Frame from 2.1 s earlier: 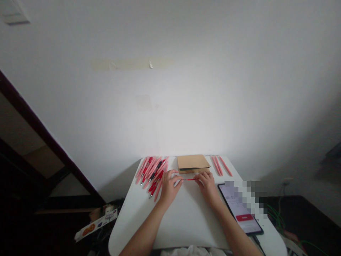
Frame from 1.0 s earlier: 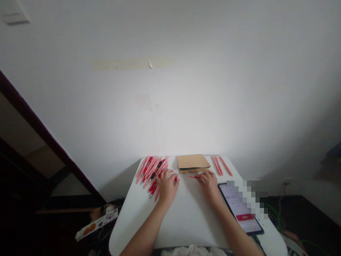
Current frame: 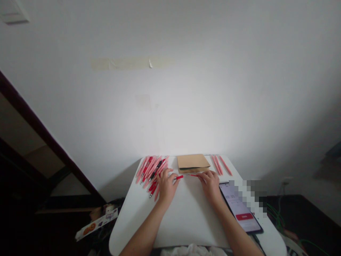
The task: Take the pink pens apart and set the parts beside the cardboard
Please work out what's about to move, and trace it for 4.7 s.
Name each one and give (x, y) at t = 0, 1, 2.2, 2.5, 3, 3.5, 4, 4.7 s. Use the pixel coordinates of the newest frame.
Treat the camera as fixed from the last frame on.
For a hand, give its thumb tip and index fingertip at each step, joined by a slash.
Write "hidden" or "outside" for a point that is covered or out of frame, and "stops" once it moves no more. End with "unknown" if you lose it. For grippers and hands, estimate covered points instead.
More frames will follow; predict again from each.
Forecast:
right hand: (199, 176)/(196, 175) (197, 178)/(194, 176) (197, 177)/(195, 177) (197, 177)/(194, 178) (198, 177)/(195, 176) (202, 177)/(200, 170) (201, 177)/(199, 177) (206, 173)/(203, 171)

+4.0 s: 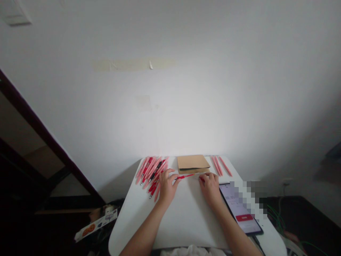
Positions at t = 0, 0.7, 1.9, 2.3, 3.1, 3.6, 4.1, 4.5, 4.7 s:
right hand: (201, 178)/(199, 178) (206, 174)/(203, 172) (198, 178)/(195, 176) (197, 178)/(194, 176) stops

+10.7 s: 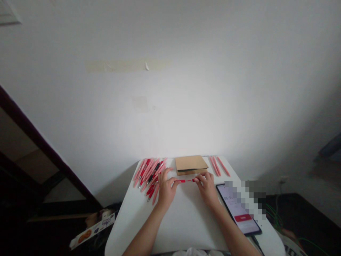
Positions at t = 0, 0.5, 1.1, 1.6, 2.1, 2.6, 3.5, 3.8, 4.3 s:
red pen: (188, 181) (187, 181) (188, 180) (190, 180) (198, 181) (202, 181) stops
right hand: (195, 178)/(194, 181) (194, 178)/(194, 179) (195, 178)/(196, 178) (194, 179)/(197, 180) (203, 174)/(200, 174) (214, 169)/(202, 173) (215, 170)/(211, 179) stops

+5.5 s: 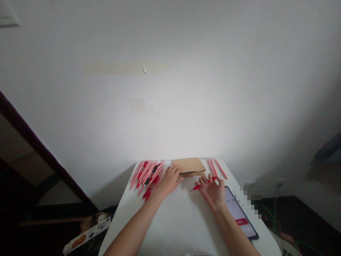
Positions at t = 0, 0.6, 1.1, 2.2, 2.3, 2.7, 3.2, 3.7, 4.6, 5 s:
red pen: (204, 183) (206, 184) (206, 184) (198, 167) (197, 168) (197, 169) stops
brown cardboard notebook: (189, 166) (180, 179) (179, 183) (182, 193) stops
left hand: (182, 179)/(183, 171) (184, 194)/(184, 189) (184, 195)/(185, 185) (182, 188)/(182, 181) (181, 186)/(182, 181) stops
right hand: (216, 175)/(213, 183) (218, 175)/(215, 183) (211, 173)/(209, 177) (194, 163)/(191, 166) (191, 165)/(190, 166) (192, 168)/(191, 173) (190, 169)/(189, 173) (190, 169)/(188, 174) (191, 170)/(189, 173) (192, 169)/(191, 173)

